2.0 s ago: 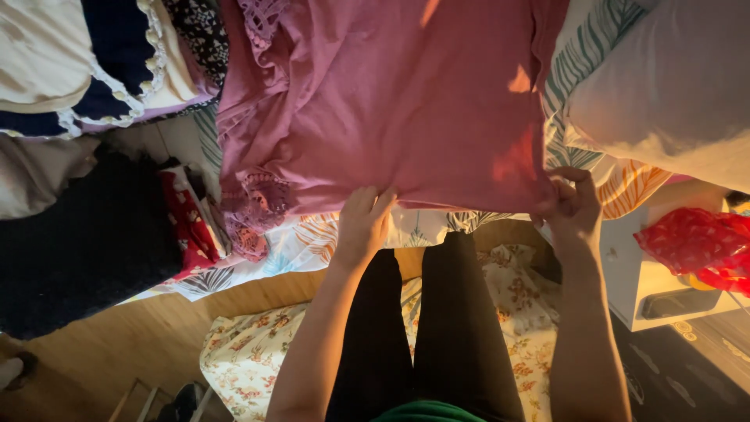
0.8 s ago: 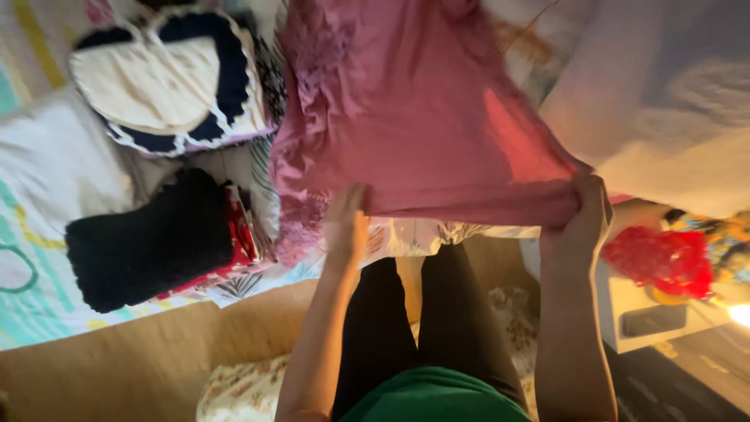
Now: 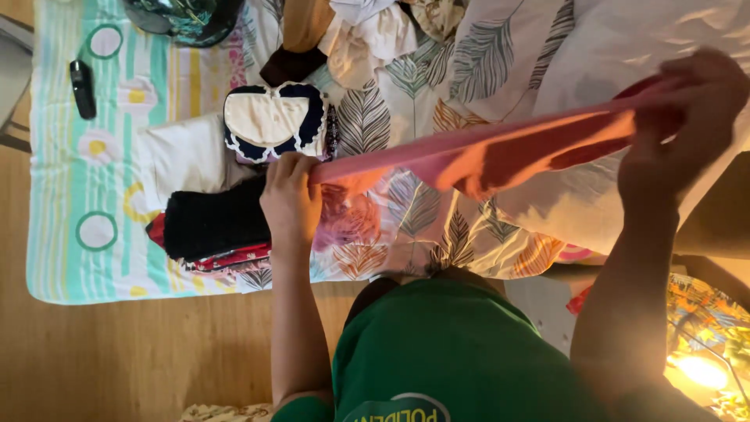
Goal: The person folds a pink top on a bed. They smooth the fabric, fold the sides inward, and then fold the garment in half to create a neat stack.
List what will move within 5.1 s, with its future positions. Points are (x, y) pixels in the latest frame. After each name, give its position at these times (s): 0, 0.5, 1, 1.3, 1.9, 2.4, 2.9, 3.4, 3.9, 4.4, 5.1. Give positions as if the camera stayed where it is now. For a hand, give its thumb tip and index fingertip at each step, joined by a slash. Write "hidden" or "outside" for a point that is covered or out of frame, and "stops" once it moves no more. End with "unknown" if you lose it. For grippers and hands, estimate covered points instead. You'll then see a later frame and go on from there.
pink top with lace trim: (475, 158) (455, 187) (393, 153) (400, 182) (401, 193) (396, 181) (398, 182) (391, 179) (393, 191) stops
left hand: (317, 175)/(316, 160) (285, 181)/(288, 172) (235, 127)/(214, 125) (322, 253)/(315, 236) (344, 257)/(345, 248) (346, 239)/(316, 231) (321, 242)/(316, 234) (312, 219)/(300, 215) (342, 253)/(343, 259) (309, 245)/(304, 246) (322, 243)/(322, 246)
right hand: (632, 108)/(638, 109) (613, 116)/(610, 87) (638, 89)/(633, 83) (542, 208)/(535, 198) (492, 238)/(492, 233) (473, 202)/(483, 184) (407, 235)/(399, 226) (375, 240)/(369, 219) (455, 227)/(460, 212) (512, 210)/(517, 206) (511, 206)/(502, 200)

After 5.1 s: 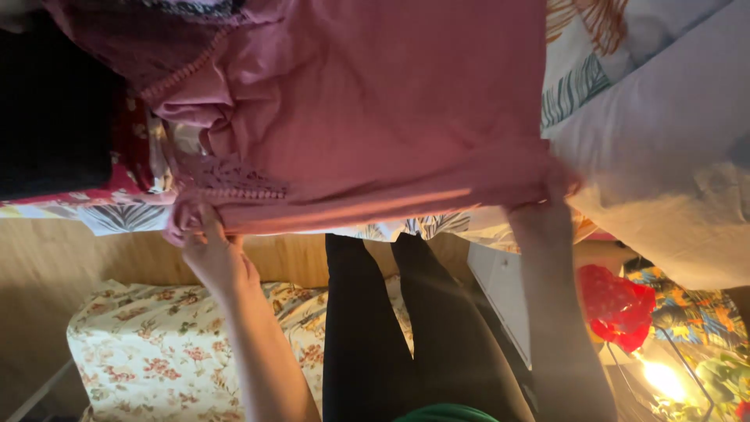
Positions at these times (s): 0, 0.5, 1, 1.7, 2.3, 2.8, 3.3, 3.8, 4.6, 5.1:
pink top with lace trim: (357, 105) (385, 84) (367, 104) (357, 114) (355, 102) (357, 104) (359, 130) (367, 125) (385, 103) (385, 156)
left hand: (204, 206)/(208, 204) (149, 173)/(106, 146) (249, 216)/(215, 217) (282, 203)/(278, 178) (256, 173)/(244, 175) (266, 195)/(257, 194) (245, 221)/(205, 241) (337, 65)/(316, 20) (254, 45)/(230, 17) (258, 193)/(258, 182)
right hand: (556, 172)/(542, 154) (685, 164)/(686, 132) (524, 207)/(557, 200) (485, 177)/(496, 157) (507, 143)/(517, 138) (469, 194)/(466, 197) (469, 211)/(473, 221) (441, 58)/(442, 24) outside (567, 121)/(572, 122)

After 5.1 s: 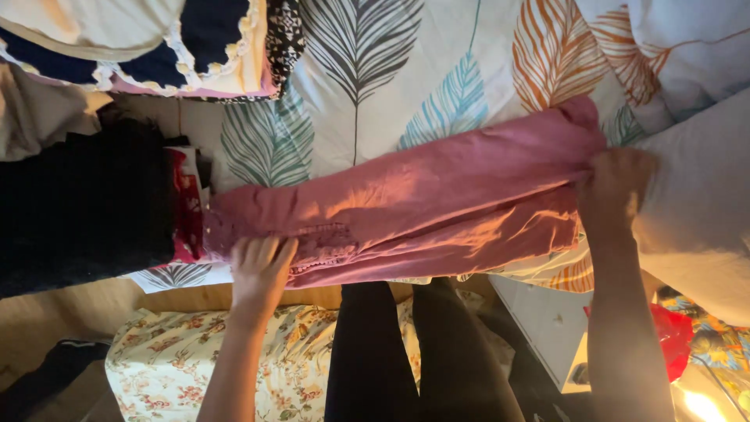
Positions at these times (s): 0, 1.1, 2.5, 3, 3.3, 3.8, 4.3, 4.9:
pink top with lace trim: (410, 211) (397, 170) (410, 167) (414, 170) (456, 180) (503, 178) (391, 175) (384, 163)
left hand: (290, 249)/(290, 240) (241, 139)/(228, 132) (424, 187)/(411, 167) (561, 239)/(582, 214) (613, 281)/(625, 260) (599, 316)/(602, 297) (295, 260)/(287, 255) (314, 159)/(290, 160)
right hand: (594, 171)/(599, 173) (456, 147)/(461, 133) (515, 143)/(514, 116) (587, 146)/(613, 140) (635, 160)/(677, 152) (708, 165)/(737, 143) (357, 143)/(350, 127) (390, 209)/(388, 176)

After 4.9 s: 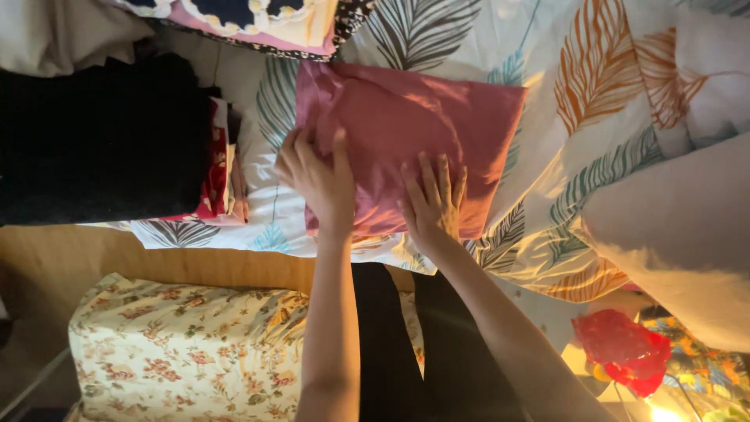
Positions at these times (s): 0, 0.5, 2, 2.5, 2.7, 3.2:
pink top with lace trim: (404, 150) (403, 152) (499, 117) (496, 90) (503, 78) (502, 71)
left hand: (336, 134)/(311, 131) (482, 121)/(471, 80) (433, 105)/(422, 85) (459, 21)/(455, 13) outside outside
right hand: (401, 198)/(405, 165) (458, 208)/(497, 193) (561, 170)/(575, 150) (579, 66)/(575, 71) (590, 38)/(588, 37) (574, 39)/(586, 47)

